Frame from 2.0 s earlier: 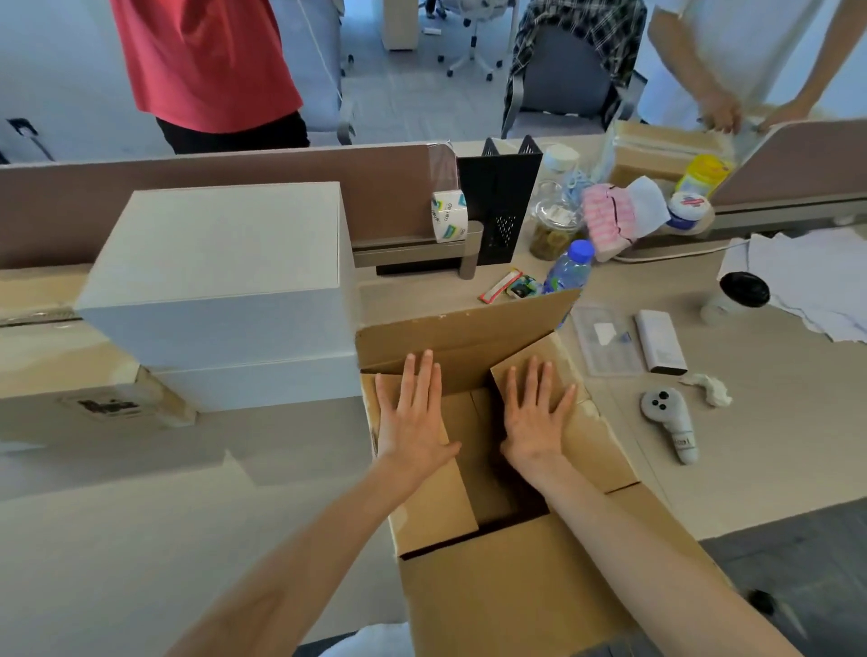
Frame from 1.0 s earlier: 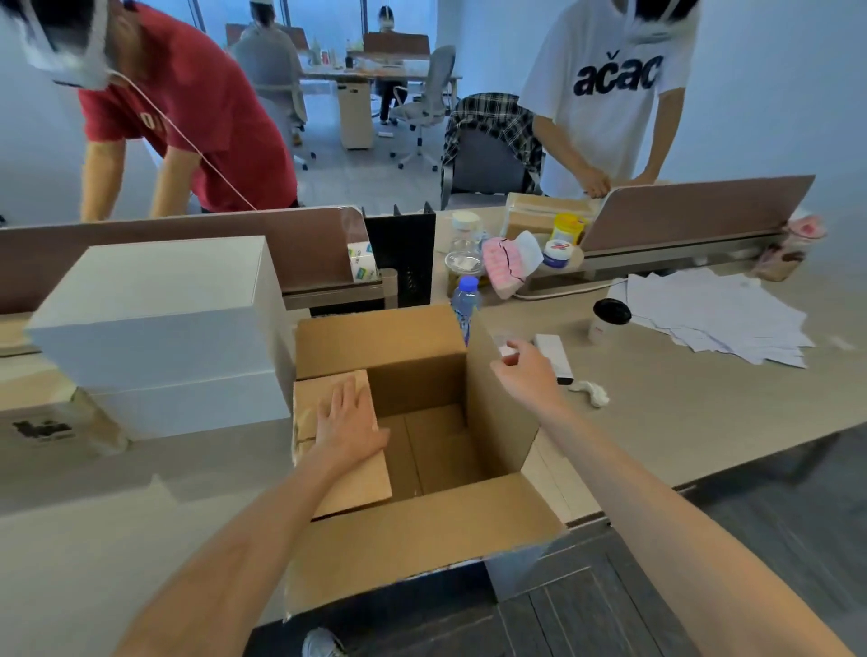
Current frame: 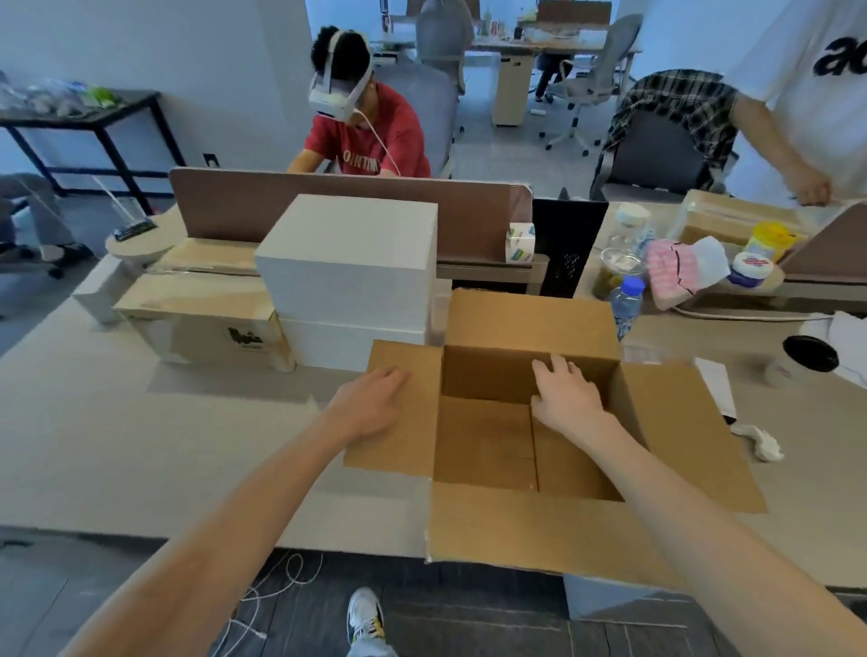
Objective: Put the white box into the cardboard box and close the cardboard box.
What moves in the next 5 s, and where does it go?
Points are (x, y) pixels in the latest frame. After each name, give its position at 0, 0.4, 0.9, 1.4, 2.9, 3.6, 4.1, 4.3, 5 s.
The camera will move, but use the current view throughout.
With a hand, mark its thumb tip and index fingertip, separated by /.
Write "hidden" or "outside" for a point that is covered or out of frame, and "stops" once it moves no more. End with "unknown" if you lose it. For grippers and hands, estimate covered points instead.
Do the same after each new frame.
white box: (352, 257) (352, 257) (350, 248) (347, 239) (577, 326) (567, 398) (544, 427) stops
left hand: (396, 396)/(407, 366) (318, 267)/(324, 243) (302, 226)/(276, 219) (292, 218)/(304, 221) (472, 317)/(461, 282) (483, 387)/(480, 373) (493, 408)/(483, 396) (463, 401)/(468, 389) (410, 347)/(393, 321)
right hand: (536, 394)/(538, 358) (407, 258)/(429, 233) (395, 242)/(404, 249) (411, 229)/(401, 239) (673, 334)/(650, 322) (649, 406)/(627, 403) (611, 422)/(607, 406) (616, 425)/(621, 406) (690, 390)/(719, 364)

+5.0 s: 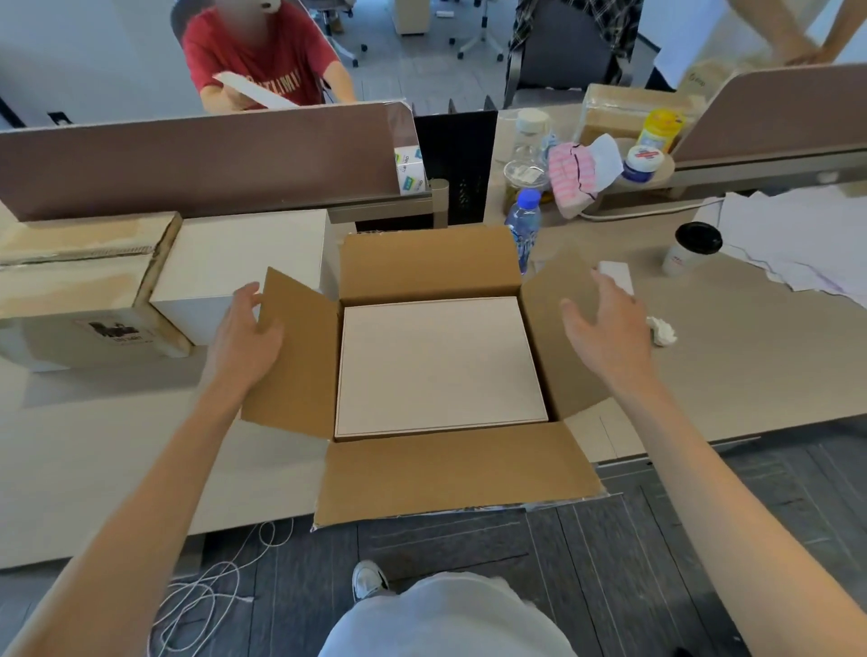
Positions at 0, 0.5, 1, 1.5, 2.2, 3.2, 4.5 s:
brown cardboard box: (440, 379) (441, 380) (439, 370) (438, 361) (443, 365) (441, 375) (435, 365)
left hand: (281, 309)/(259, 283) (432, 476)/(434, 425) (431, 475)/(443, 443) (378, 346)/(384, 339) (327, 276)/(329, 272) (387, 342)/(379, 316) (390, 260)/(393, 248)
right hand: (567, 299)/(594, 268) (481, 491)/(465, 419) (499, 464)/(468, 433) (474, 341)/(463, 336) (534, 253)/(512, 262) (456, 331)/(465, 305) (441, 272)/(456, 255)

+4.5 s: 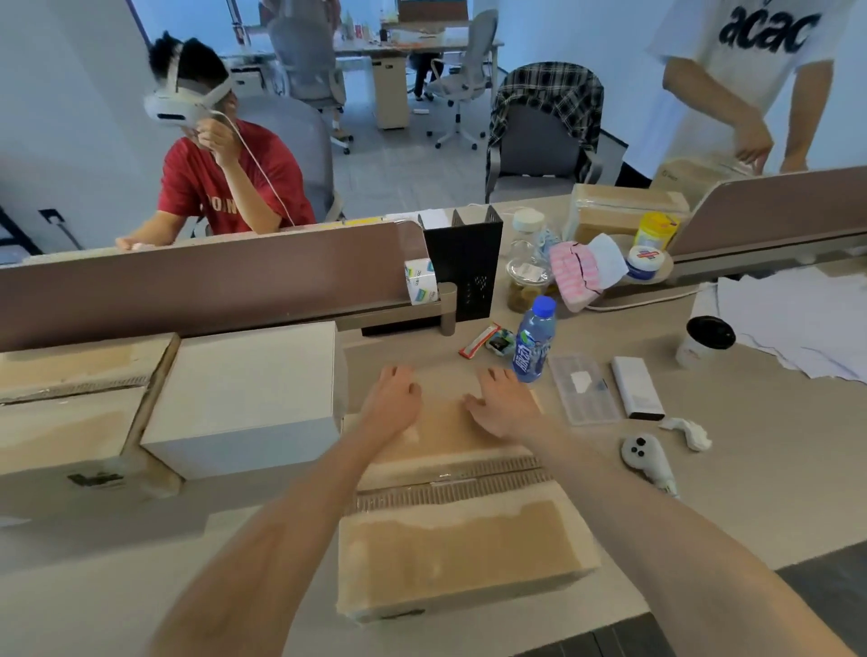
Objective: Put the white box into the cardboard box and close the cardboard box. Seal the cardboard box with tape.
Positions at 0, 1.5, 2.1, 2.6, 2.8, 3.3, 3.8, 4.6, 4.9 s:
roll of clear tape: (421, 280) (426, 286) (445, 296) (415, 394) (396, 425) (398, 480) (395, 482) stops
left hand: (411, 385)/(411, 368) (404, 217)/(404, 227) (408, 233)/(406, 243) (326, 391)/(326, 394) (299, 440)/(299, 445) (300, 499)/(297, 504) (307, 505)/(304, 510) (316, 512)/(314, 518) (321, 515)/(322, 518)
right hand: (466, 395)/(479, 372) (423, 257)/(419, 261) (436, 272)/(435, 268) (398, 363)/(386, 350) (375, 394)/(357, 384) (368, 452)/(360, 450) (354, 458)/(367, 460) (344, 464)/(359, 466) (342, 464)/(356, 467)

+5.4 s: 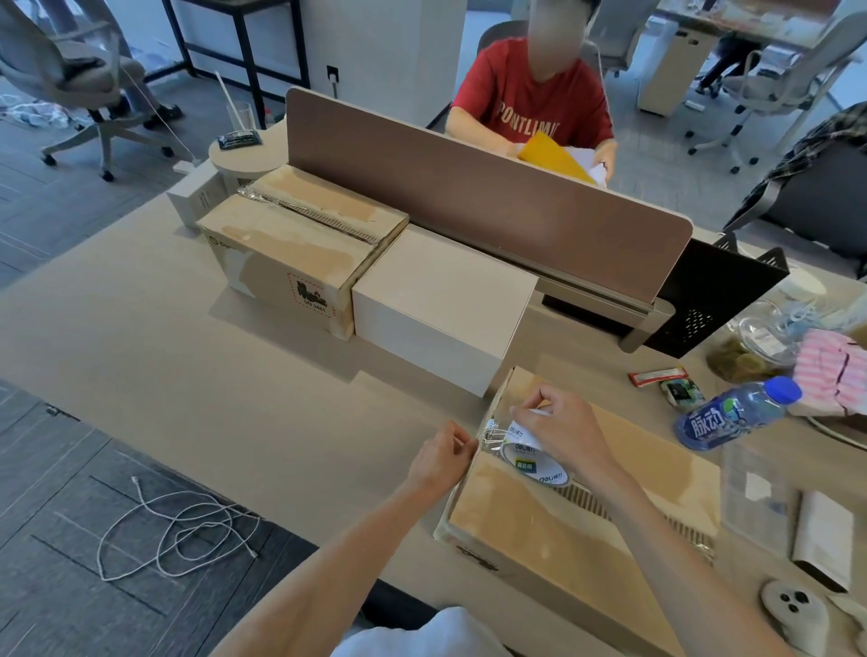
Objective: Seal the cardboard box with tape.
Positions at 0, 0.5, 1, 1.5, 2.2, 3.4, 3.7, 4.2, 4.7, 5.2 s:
roll of clear tape: (534, 454) (535, 450) (530, 438) (542, 446) (585, 465) (632, 485) (693, 535) (812, 610) (793, 612) (783, 616)
left hand: (476, 439)/(464, 443) (507, 483)/(490, 419) (531, 481)/(514, 449) (540, 473)/(505, 466) (533, 473)/(522, 402) (557, 487)/(535, 398) (565, 489)/(547, 402) stops
right hand: (511, 408)/(522, 420) (535, 402)/(558, 441) (520, 388)/(559, 422) (528, 396)/(564, 428) (595, 418)/(621, 468) (630, 423)/(653, 475) (664, 476)/(721, 512) (772, 548)/(843, 596) (750, 549)/(803, 595) (740, 556)/(801, 598)

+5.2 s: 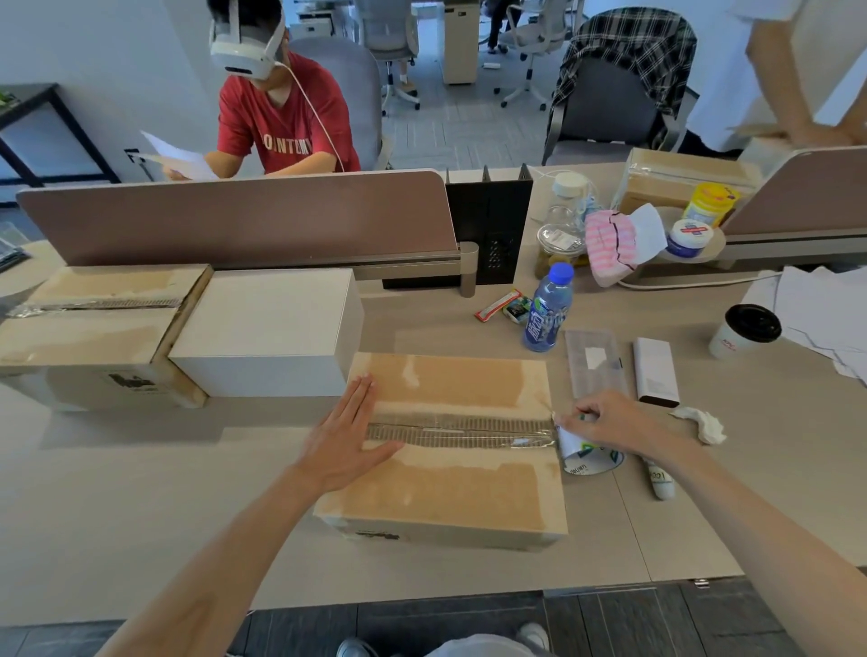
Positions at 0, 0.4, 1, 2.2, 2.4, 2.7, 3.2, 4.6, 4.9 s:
roll of clear tape: (589, 448) (583, 454) (598, 449) (617, 501) stops
small white oval cutter: hidden hidden hidden (549, 415) (536, 413) (534, 413) (586, 408) (547, 473) (546, 490)
left hand: (401, 440)/(371, 378) (385, 423)/(372, 381) (573, 459)/(561, 410) (544, 470)/(525, 398) (540, 486)/(528, 399) (542, 476)/(528, 397) (554, 433)/(530, 394) (524, 418)/(524, 397) (524, 418)/(524, 396)
right hand: (556, 419)/(598, 428) (557, 424)/(595, 442) (588, 416)/(596, 439) (561, 421)/(560, 406) (549, 420)/(548, 390) (550, 415)/(545, 400) (600, 412)/(603, 408) (550, 459)/(554, 477) (548, 479)/(552, 494)

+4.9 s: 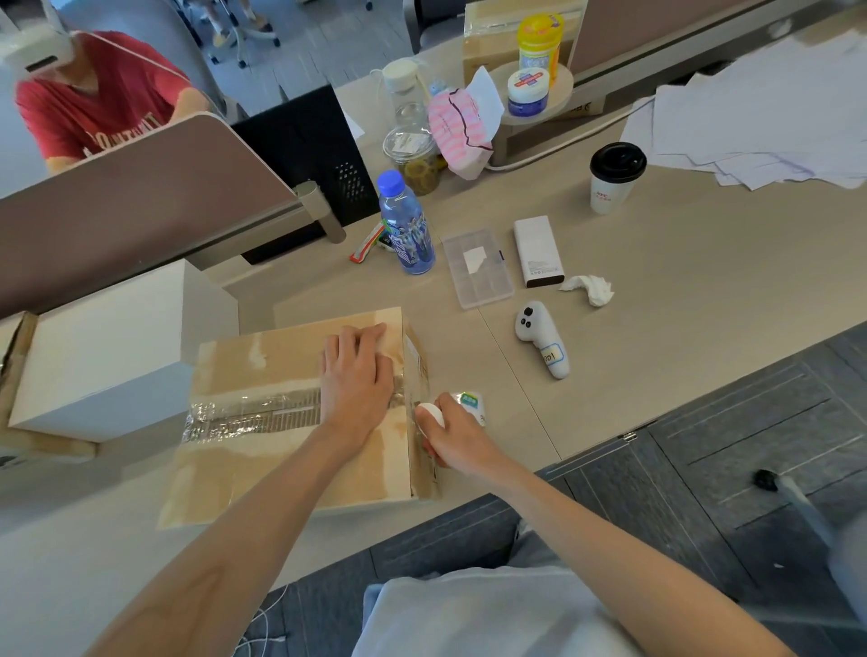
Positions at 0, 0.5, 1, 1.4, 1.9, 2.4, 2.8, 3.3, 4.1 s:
roll of clear tape: (469, 406) (469, 406) (469, 406) (469, 406) (456, 412) (451, 357) (332, 284) (217, 192) (242, 185)
small white oval cutter: (429, 416) (438, 420) (474, 341) stops
left hand: (376, 355)/(376, 332) (376, 356)/(376, 333) (376, 354)/(375, 334) (376, 353)/(377, 332) (375, 356)/(376, 333) (372, 331)/(385, 331) (326, 278)/(320, 281) (204, 181)/(203, 193) (192, 100)/(186, 113)
right hand: (416, 407)/(423, 421) (424, 413)/(428, 420) (474, 344)/(467, 345) (431, 366)/(435, 357) (433, 416)/(429, 408) (438, 337)/(432, 333) (331, 266)/(318, 257) (239, 178)/(225, 151) (244, 157)/(258, 151)

